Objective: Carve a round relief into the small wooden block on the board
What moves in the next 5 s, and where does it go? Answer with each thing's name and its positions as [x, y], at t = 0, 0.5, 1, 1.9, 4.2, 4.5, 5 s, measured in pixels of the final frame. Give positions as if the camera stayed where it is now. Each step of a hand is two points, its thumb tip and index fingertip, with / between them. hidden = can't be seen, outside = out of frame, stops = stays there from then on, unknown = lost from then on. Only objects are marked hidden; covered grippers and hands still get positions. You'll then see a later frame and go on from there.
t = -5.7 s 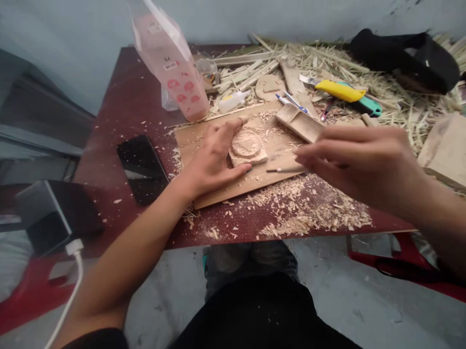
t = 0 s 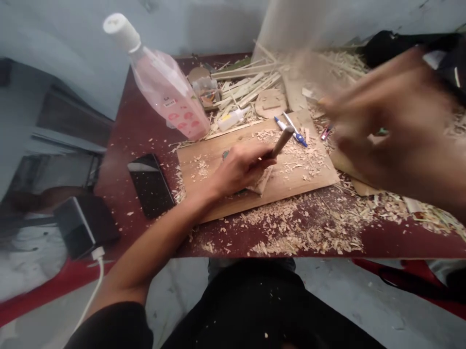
split bamboo piece: [309, 63] [376, 43] outside [294, 125] [302, 95] [321, 83] outside
wooden-handled carving chisel: [279, 146] [276, 147] [274, 146] [274, 140] [273, 145] stops

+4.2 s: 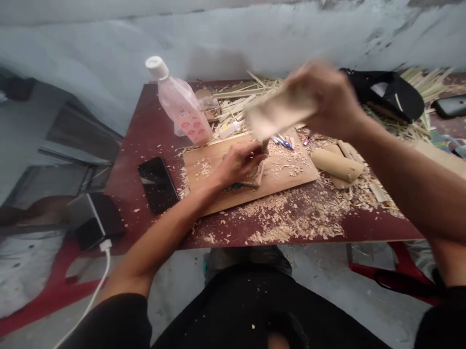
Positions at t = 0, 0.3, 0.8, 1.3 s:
split bamboo piece: [284, 109] [294, 101] [355, 37] [302, 106]
right hand: [281, 102]/[278, 100] [295, 77]/[292, 89] [283, 98]/[281, 81] [282, 103]/[279, 67]

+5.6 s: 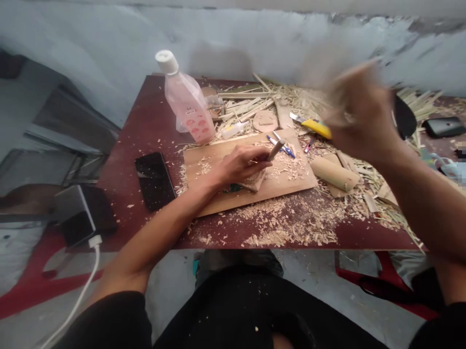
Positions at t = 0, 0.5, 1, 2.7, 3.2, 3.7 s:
split bamboo piece: [339, 76] [398, 72] [301, 130] stops
small wooden block with round relief: [253, 178] [253, 178] [253, 178] [258, 166] [260, 165] [261, 179]
left hand: [268, 163]/[265, 166] [269, 165]/[266, 167] [268, 166]/[265, 169] [257, 182]/[258, 164] [258, 182]/[259, 160] unknown
right hand: [312, 113]/[294, 102] [306, 110]/[307, 102] [293, 126]/[291, 120] unknown

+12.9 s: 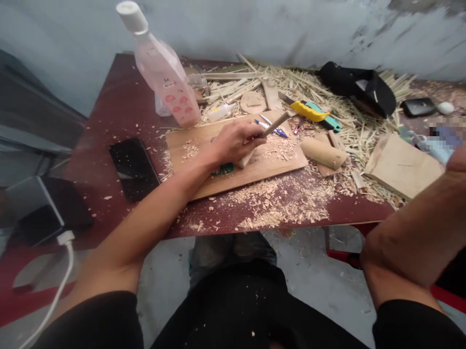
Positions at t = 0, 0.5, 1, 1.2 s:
wooden-handled carving chisel: [274, 126] [273, 125] [270, 128] [259, 137]
left hand: [261, 139]/[262, 143] [261, 140]/[260, 145] [246, 166]/[249, 135] [246, 169]/[248, 139]

